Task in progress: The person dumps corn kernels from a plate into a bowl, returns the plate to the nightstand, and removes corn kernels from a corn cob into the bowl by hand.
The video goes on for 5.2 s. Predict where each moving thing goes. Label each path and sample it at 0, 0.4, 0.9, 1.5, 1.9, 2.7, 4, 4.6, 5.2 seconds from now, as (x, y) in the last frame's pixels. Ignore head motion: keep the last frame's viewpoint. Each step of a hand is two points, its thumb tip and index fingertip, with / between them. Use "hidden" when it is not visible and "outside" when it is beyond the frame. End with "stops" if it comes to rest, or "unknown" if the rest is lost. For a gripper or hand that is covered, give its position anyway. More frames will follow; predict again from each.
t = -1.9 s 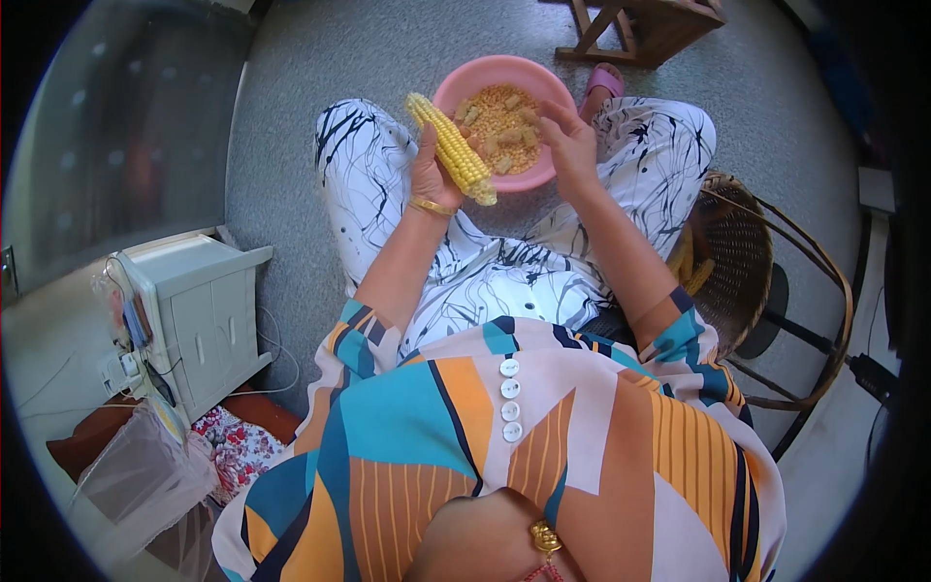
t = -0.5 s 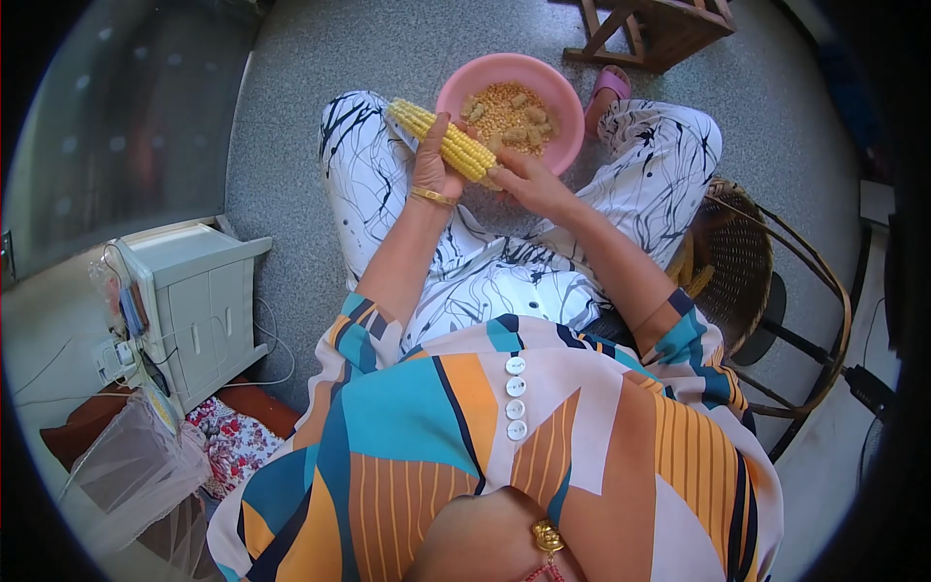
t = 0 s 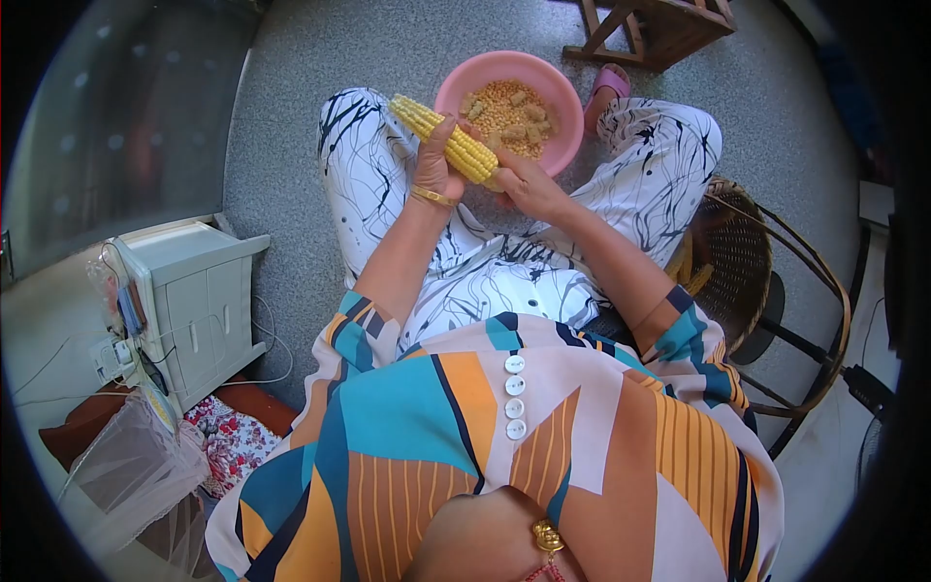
right hand: (495, 170)/(487, 173) (501, 170)/(492, 172) (503, 162)/(508, 153) (504, 163)/(510, 158) (506, 163)/(510, 158) (546, 119)/(546, 117) (499, 164)/(508, 167) (500, 171)/(509, 172) (493, 158)/(499, 169)

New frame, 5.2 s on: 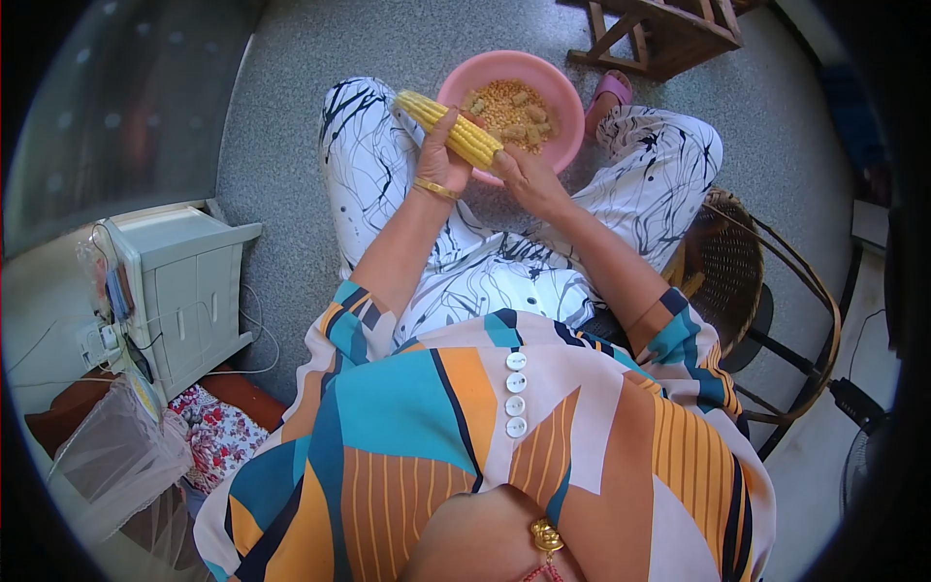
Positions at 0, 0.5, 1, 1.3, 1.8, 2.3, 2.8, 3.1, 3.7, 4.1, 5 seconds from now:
right hand: (497, 155)/(502, 167) (502, 154)/(508, 157) (508, 157)/(511, 150) (522, 141)/(522, 137) (544, 127)/(546, 122) (526, 139)/(525, 135) (502, 159)/(504, 152) (504, 159)/(505, 153) (506, 157)/(508, 149) (510, 159)/(512, 146) (522, 146)/(519, 147)

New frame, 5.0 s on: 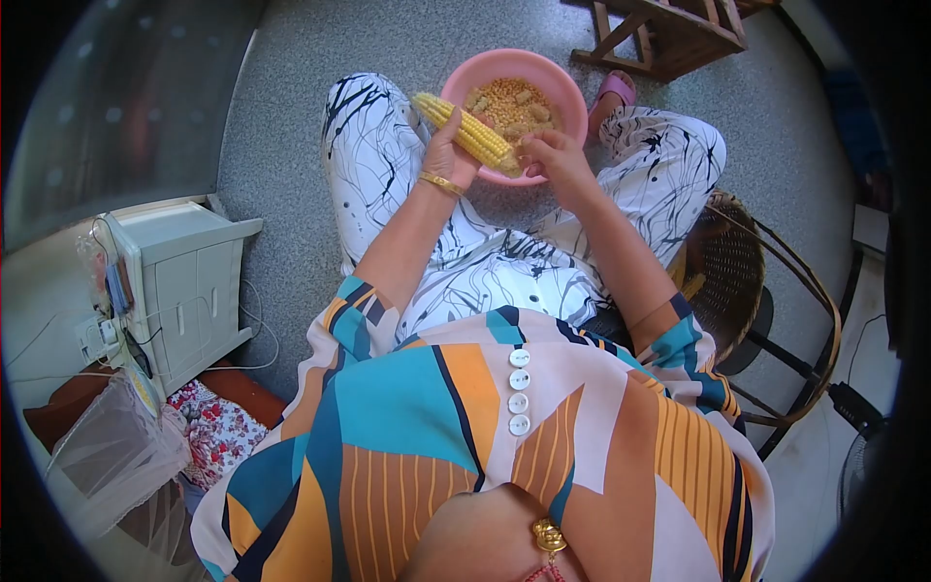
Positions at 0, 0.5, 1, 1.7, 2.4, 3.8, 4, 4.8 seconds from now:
left hand: (455, 110)/(466, 109) (473, 116)/(475, 105) (473, 111)/(477, 109) (463, 113)/(470, 117) (460, 112)/(468, 123) (472, 117)/(458, 117) (470, 115)/(455, 115) (458, 108)/(468, 109)
right hand: (526, 145)/(523, 145) (547, 127)/(549, 121) (517, 149)/(516, 141) (501, 172)/(490, 157) (500, 173)/(494, 163) (499, 170)/(504, 166) (500, 166)/(504, 163) (548, 133)/(548, 130)

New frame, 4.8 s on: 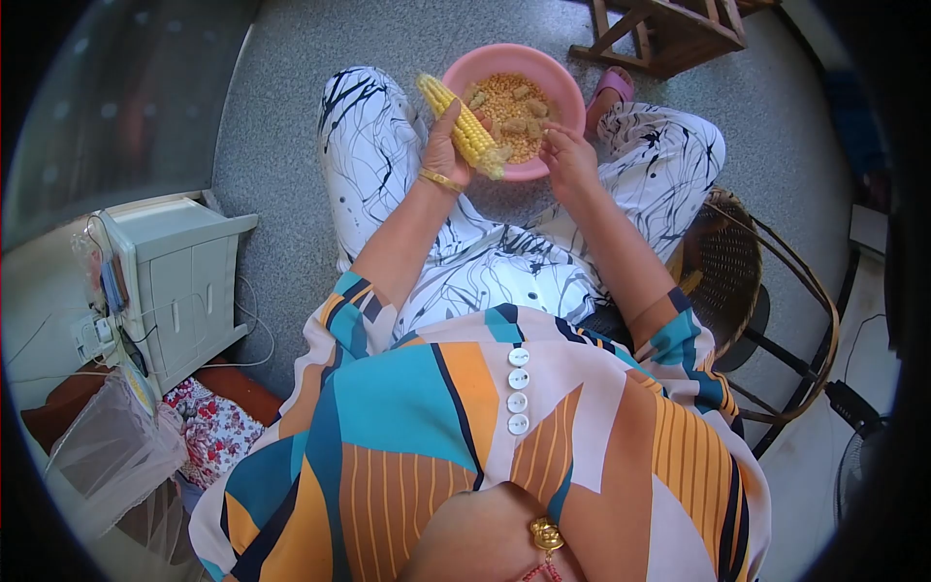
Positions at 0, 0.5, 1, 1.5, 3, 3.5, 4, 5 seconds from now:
left hand: (456, 103)/(466, 104) (457, 105)/(467, 106) (454, 104)/(469, 101) (462, 104)/(467, 104) (480, 117)/(474, 109) (473, 112)/(472, 106) (460, 102)/(466, 103) (461, 106)/(464, 101)
right hand: (547, 129)/(547, 125) (552, 118)/(554, 110) (513, 144)/(510, 136) (505, 153)/(511, 146) (497, 170)/(498, 167) (504, 170)/(500, 165) (510, 145)/(508, 146) (501, 149)/(505, 154)

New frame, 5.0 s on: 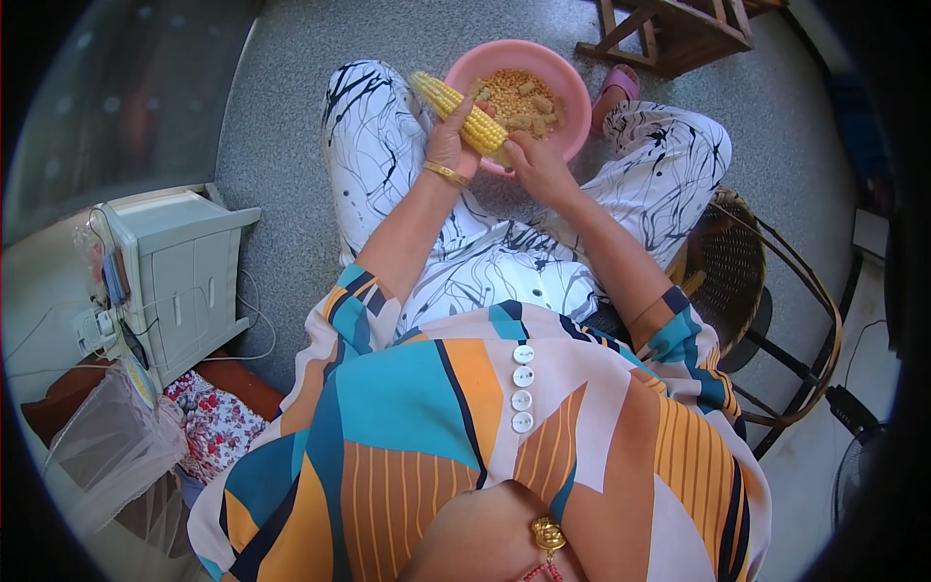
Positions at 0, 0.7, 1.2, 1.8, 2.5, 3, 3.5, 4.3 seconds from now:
right hand: (507, 145)/(511, 150) (513, 148)/(522, 144) (516, 142)/(516, 137) (538, 124)/(543, 109) (522, 145)/(509, 129) (517, 152)/(510, 139) (514, 156)/(513, 149) (518, 154)/(518, 145)

